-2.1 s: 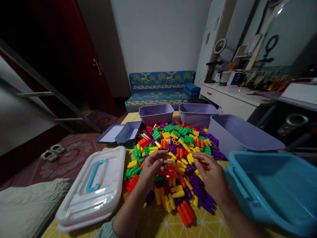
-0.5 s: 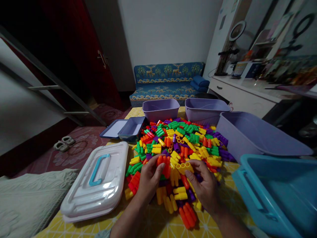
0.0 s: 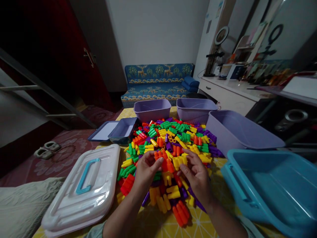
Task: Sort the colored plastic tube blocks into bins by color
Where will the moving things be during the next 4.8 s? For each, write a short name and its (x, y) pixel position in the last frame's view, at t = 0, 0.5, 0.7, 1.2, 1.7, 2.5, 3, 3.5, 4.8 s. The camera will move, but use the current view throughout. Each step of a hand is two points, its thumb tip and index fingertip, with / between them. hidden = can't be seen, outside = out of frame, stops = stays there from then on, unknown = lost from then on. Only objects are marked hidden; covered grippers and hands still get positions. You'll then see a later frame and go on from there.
orange tube block: (161, 159) (155, 159) (155, 160) (143, 155) (155, 156) (162, 160) (166, 161) (168, 160) (157, 157)
orange tube block: (170, 166) (168, 163) (169, 162) (174, 163) (176, 156) (172, 163) (174, 163) (177, 158) (175, 153)
left hand: (164, 159)/(158, 157) (160, 158)/(154, 157) (161, 159)/(154, 159) (150, 153)/(143, 156) (155, 156)/(153, 154) (163, 161)/(163, 154) (164, 164)/(166, 157) (164, 163)/(165, 156) (159, 159)/(155, 148)
right hand: (183, 164)/(183, 151) (165, 167)/(167, 159) (168, 164)/(167, 161) (174, 164)/(171, 159) (175, 159)/(172, 151) (172, 164)/(173, 161) (170, 166)/(169, 155) (174, 161)/(173, 152) (172, 154)/(170, 151)

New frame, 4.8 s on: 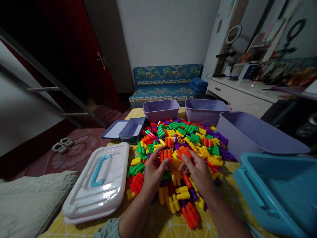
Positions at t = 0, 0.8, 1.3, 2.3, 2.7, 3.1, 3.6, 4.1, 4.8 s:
green tube block: hidden hidden hidden hidden (150, 153) (164, 150) (176, 163) (169, 160) (206, 150)
left hand: (168, 159)/(164, 147) (164, 159)/(167, 152) (173, 167)/(176, 163) (150, 156)/(151, 147) (151, 155)/(154, 152) (160, 155)/(159, 152) (172, 164)/(171, 158) (169, 161)/(167, 157) (169, 163)/(170, 160)
right hand: (182, 154)/(179, 151) (180, 166)/(178, 162) (180, 167)/(175, 162) (179, 167)/(178, 164) (179, 167)/(178, 165) (176, 166)/(177, 163) (180, 162)/(178, 158) (186, 155)/(188, 145) (206, 155)/(206, 150)

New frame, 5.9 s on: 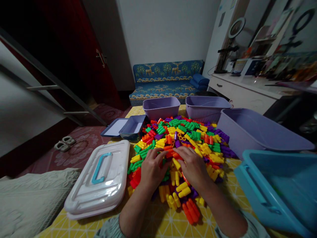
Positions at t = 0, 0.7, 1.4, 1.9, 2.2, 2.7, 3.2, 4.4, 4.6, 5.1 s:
orange tube block: (171, 153) (182, 155) (183, 156) (182, 156) (183, 156) (182, 154) (176, 138) (178, 132) (188, 127) (188, 136)
right hand: (181, 158)/(172, 150) (179, 156)/(180, 152) (180, 157)/(179, 153) (179, 157)/(179, 153) (179, 157)/(179, 153) (181, 153)/(180, 151) (176, 136)/(175, 135) (179, 129)/(179, 127) (188, 125)/(189, 124) (191, 133)/(189, 128)

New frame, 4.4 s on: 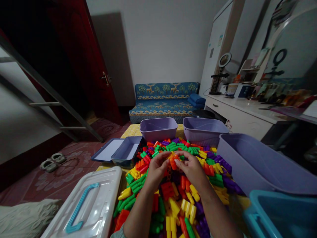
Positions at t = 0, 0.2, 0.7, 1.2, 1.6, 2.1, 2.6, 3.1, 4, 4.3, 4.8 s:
orange tube block: (174, 161) (186, 156) (186, 165) hidden hidden hidden hidden hidden hidden hidden hidden
orange tube block: hidden hidden hidden (164, 171) (165, 170) (167, 171) (167, 169) (170, 166) (179, 163) (179, 162) (175, 154)
left hand: (170, 159)/(170, 153) (162, 157)/(164, 152) (157, 167)/(159, 161) (161, 175)/(164, 167) (160, 170)/(161, 167) (163, 170)/(164, 169) (164, 167)/(165, 166) (167, 163)/(168, 162) (167, 169)/(167, 163) (163, 180)/(168, 168) (175, 150)/(174, 156)
right hand: (176, 159)/(176, 155) (185, 154)/(186, 152) (189, 163)/(187, 156) (192, 183)/(184, 175) (189, 184)/(177, 175) (180, 188)/(180, 181) (181, 176)/(183, 176) (173, 163)/(180, 160) (175, 166)/(178, 165) (176, 166)/(178, 162) (174, 160)/(175, 152)

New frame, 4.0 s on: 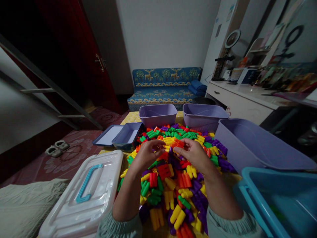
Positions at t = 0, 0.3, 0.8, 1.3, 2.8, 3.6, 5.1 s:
orange tube block: (178, 145) (178, 145) (174, 138) (182, 141) hidden hidden hidden
green tube block cluster: hidden hidden hidden hidden (169, 143) (177, 150) (182, 137)
left hand: (166, 151)/(166, 146) (162, 160)/(167, 151) (174, 133)/(173, 139) (176, 138)/(178, 138) (171, 149)/(173, 140) (164, 149)/(166, 146) (168, 136)/(167, 135)
right hand: (174, 147)/(177, 147) (175, 148)/(177, 145) (173, 142)/(174, 135) (179, 141)/(181, 137) (174, 148)/(169, 140) (176, 156)/(177, 148) (181, 135)/(181, 135)

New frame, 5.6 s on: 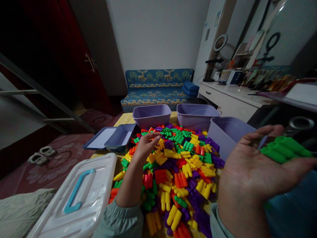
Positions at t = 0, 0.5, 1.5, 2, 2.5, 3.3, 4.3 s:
green tube block cluster: (286, 150) (285, 220) (285, 220) hidden hidden hidden hidden
yellow tube block: hidden hidden (172, 146) (163, 144) (178, 141) (168, 149) (165, 140)
left hand: (163, 136)/(162, 136) (162, 137)/(161, 136) (157, 155)/(162, 145) (164, 142)/(163, 141) (152, 140)/(153, 139) (155, 140)/(155, 136) (160, 137)/(162, 134)
right hand: outside/(302, 138) outside/(304, 143) (172, 146)/(173, 150) (160, 149)/(161, 150) (172, 140)/(173, 138) (169, 151)/(165, 143) (167, 141)/(168, 138)

